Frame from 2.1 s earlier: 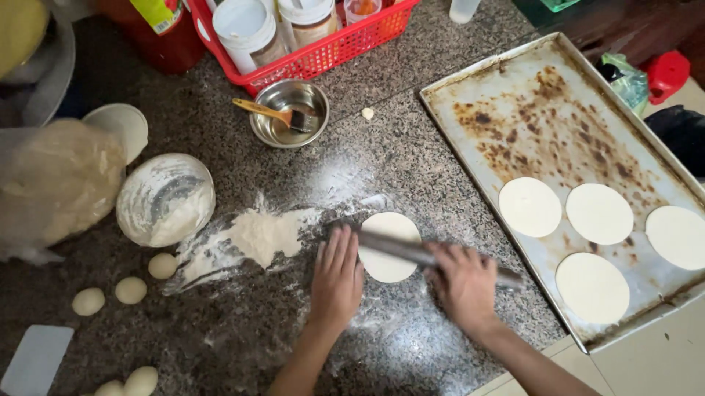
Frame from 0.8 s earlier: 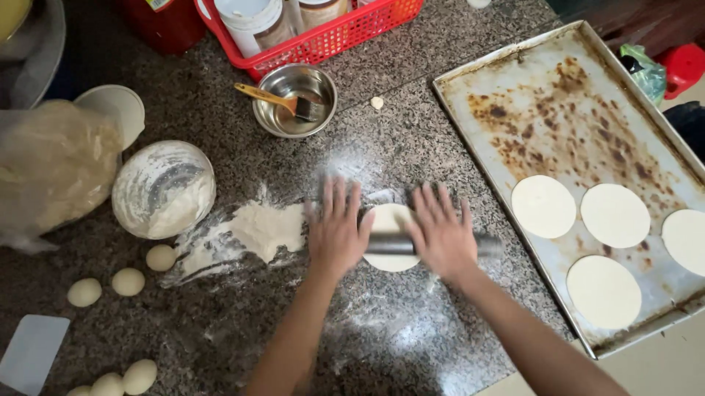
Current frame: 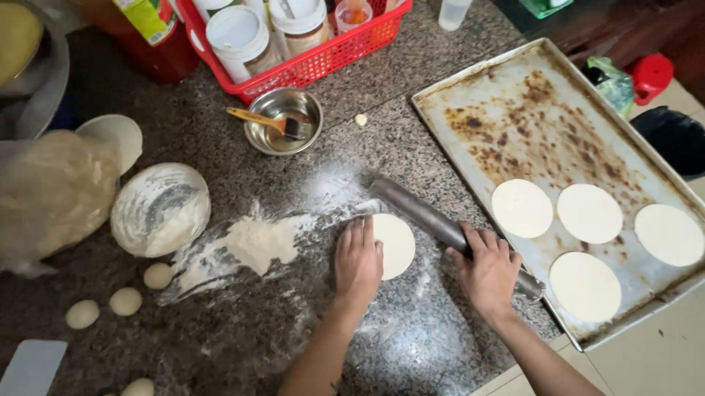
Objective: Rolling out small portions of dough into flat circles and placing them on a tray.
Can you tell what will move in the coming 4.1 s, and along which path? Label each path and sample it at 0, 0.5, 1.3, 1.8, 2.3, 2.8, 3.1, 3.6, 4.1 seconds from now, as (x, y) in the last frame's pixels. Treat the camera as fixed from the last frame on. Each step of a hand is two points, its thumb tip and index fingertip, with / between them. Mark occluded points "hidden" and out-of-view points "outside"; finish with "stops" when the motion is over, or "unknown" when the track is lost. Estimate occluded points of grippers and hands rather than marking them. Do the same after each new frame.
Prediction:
dark metal rolling pin: (455, 236) (459, 224) (392, 250) (396, 249) (370, 255) (330, 252) (327, 238) stops
flat dough circle: (384, 246) (398, 252) (387, 248) (387, 248) (387, 248) (389, 257) (407, 270) (529, 249) (606, 210)
left hand: (383, 240)/(364, 210) (390, 248)/(388, 248) (360, 219)/(341, 193) (369, 233)/(351, 207) (354, 305)/(352, 273) (359, 265)/(345, 235) (405, 259)/(405, 251) (506, 212)/(491, 197) (602, 193)/(593, 189)
right hand: (448, 253)/(462, 223) (454, 238)/(473, 210) (391, 222)/(403, 187) (400, 224)/(407, 192) (426, 241)/(430, 221) (408, 240)/(409, 235) (425, 254)/(426, 245) (575, 213)/(519, 206) (631, 204)/(606, 199)

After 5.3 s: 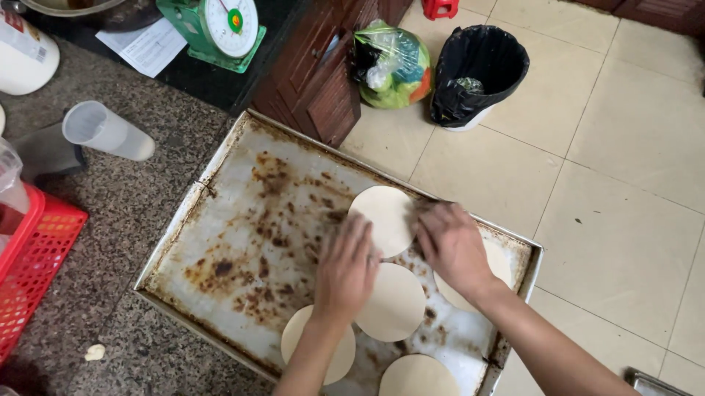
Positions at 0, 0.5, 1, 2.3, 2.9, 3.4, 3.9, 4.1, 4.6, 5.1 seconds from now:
dark metal rolling pin: hidden hidden hidden outside outside outside (257, 371) (261, 364) (261, 378) (261, 376)
left hand: (376, 251)/(363, 222) (393, 276)/(379, 235) (392, 281)/(378, 240) outside outside outside outside outside outside outside
right hand: (415, 228)/(420, 216) (405, 260)/(402, 221) (405, 263)/(395, 226) outside outside outside outside outside outside outside

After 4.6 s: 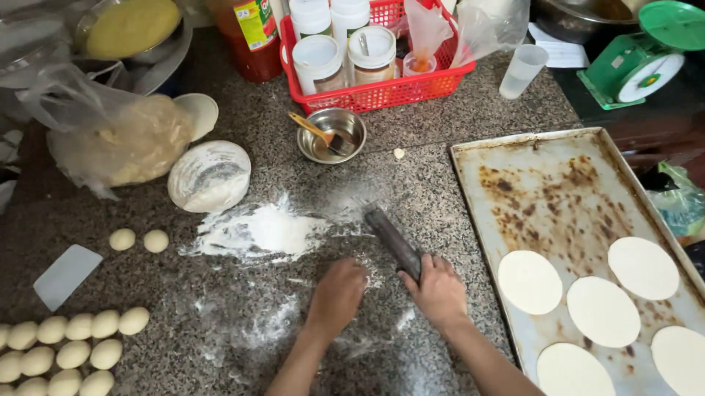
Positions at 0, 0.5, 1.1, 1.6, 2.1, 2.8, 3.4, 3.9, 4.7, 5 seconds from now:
dark metal rolling pin: (416, 266) (419, 267) (423, 269) (422, 271) (421, 270) (427, 271) (422, 277) (370, 287) (367, 295) (410, 272)
small dough portion: (299, 270) (330, 282) hidden hidden (342, 285) (345, 290) (332, 283) (318, 275) (318, 275) (329, 280)
left hand: (361, 281)/(361, 269) (321, 253)/(336, 264) (352, 280)/(353, 257) (369, 251)/(360, 225) (327, 221)/(305, 198) (343, 280)/(341, 281) (371, 242)/(357, 219) (337, 273)/(334, 251) (328, 307)/(328, 278) (344, 281)/(337, 256)
right hand: (400, 274)/(426, 263) (401, 270)/(427, 261) (398, 264)/(430, 260) (395, 265)/(426, 255) (393, 265)/(427, 264) (398, 270)/(429, 264) (402, 279)/(433, 266) (361, 295)/(376, 272) (352, 311)/(358, 280) (399, 279)/(419, 254)

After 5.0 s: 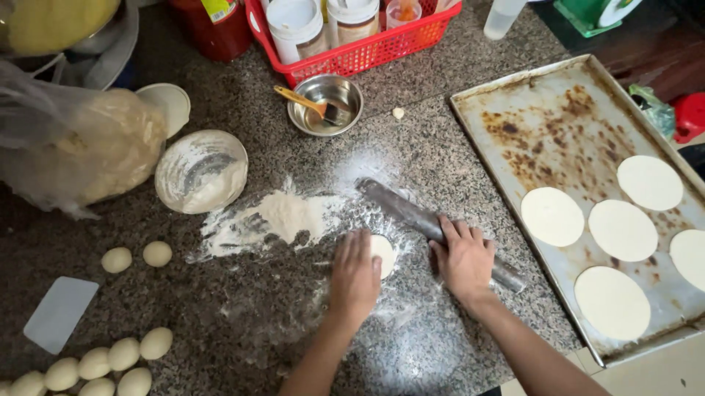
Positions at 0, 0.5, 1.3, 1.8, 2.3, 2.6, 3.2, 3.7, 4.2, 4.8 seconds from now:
dark metal rolling pin: (441, 233) (449, 233) (395, 245) (404, 270) (465, 230) (436, 229) (395, 228) (434, 262) (461, 225) (406, 249)
small dough portion: (378, 256) (366, 256) (374, 253) (374, 253) (388, 262) (388, 254) (388, 254) (388, 254) (412, 262) (387, 246)
left hand: (378, 257)/(363, 233) (373, 261)/(364, 244) (361, 214)/(346, 183) (361, 287)/(360, 257) (387, 247)/(375, 235) (365, 262)/(360, 248) (358, 184)/(341, 159) (378, 272)/(378, 248) (407, 255)/(405, 251) (369, 223)/(355, 194)
right hand: (431, 243)/(446, 214) (438, 241)/(451, 213) (380, 219)/(394, 187) (396, 284)/(392, 249) (452, 244)/(467, 213) (428, 244)/(438, 213) (386, 192)/(404, 159) (435, 280)/(424, 249) (454, 242)/(470, 209) (392, 233)/(405, 200)

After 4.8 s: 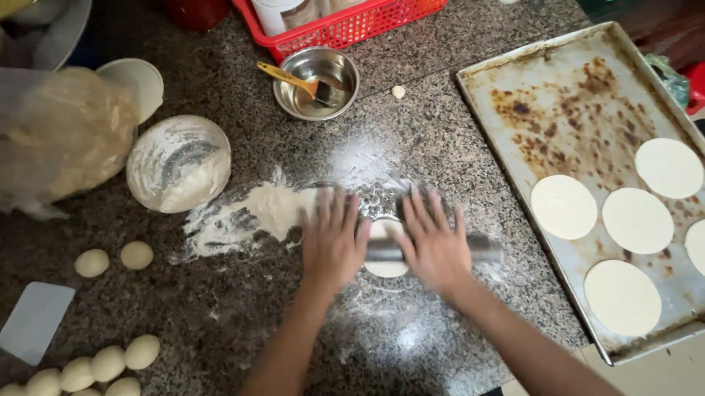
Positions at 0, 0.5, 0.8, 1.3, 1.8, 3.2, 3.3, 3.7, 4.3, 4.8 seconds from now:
dark metal rolling pin: (408, 250) (413, 263) (454, 246) (464, 221) (406, 252) (449, 221) (426, 243) (405, 239) (423, 274) (491, 219)
small dough portion: (386, 247) (386, 247) (395, 249) (401, 247) (393, 244) (393, 244) (393, 244) (393, 244) (393, 244) (411, 247)
left hand: (367, 221)/(353, 189) (379, 281)/(373, 248) (379, 255)/(367, 222) (394, 246)/(390, 240) (365, 235)/(347, 205) (377, 249)/(365, 230) (365, 257)/(353, 222) (375, 201)/(354, 165) (378, 299)/(381, 267) (410, 238)/(401, 231)
right hand: (393, 233)/(406, 196) (407, 278)/(414, 239) (451, 262)/(453, 230) (456, 239)/(474, 204) (393, 241)/(398, 210) (448, 242)/(463, 208) (432, 255)/(436, 230) (401, 212)/(414, 177) (431, 290)/(416, 251) (483, 238)/(501, 205)

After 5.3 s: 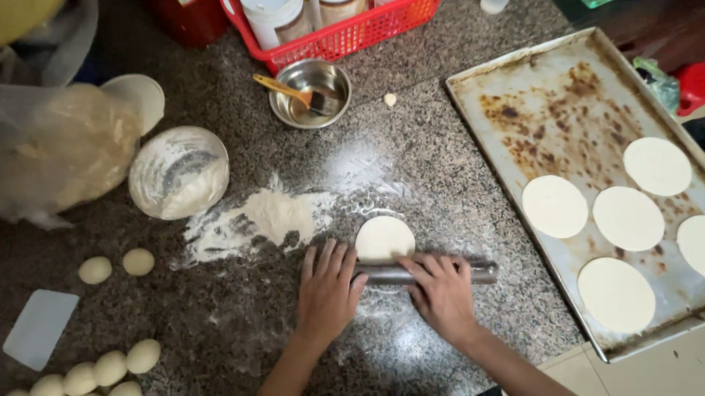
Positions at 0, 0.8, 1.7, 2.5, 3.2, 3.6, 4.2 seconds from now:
dark metal rolling pin: (402, 274) (407, 270) (420, 242) (394, 250) (471, 219) (421, 234) (396, 227)
left hand: (365, 275)/(353, 244) (368, 294)/(369, 264) (358, 258)/(341, 231) (364, 252)/(352, 221) (391, 241)/(382, 235) (355, 254)/(347, 224) (360, 182)/(343, 155)
right hand: (408, 285)/(400, 252) (413, 285)/(401, 253) (417, 256)/(420, 226) (383, 252)/(396, 208) (465, 236)/(483, 204) (423, 248)/(425, 219) (391, 192)/(414, 152)

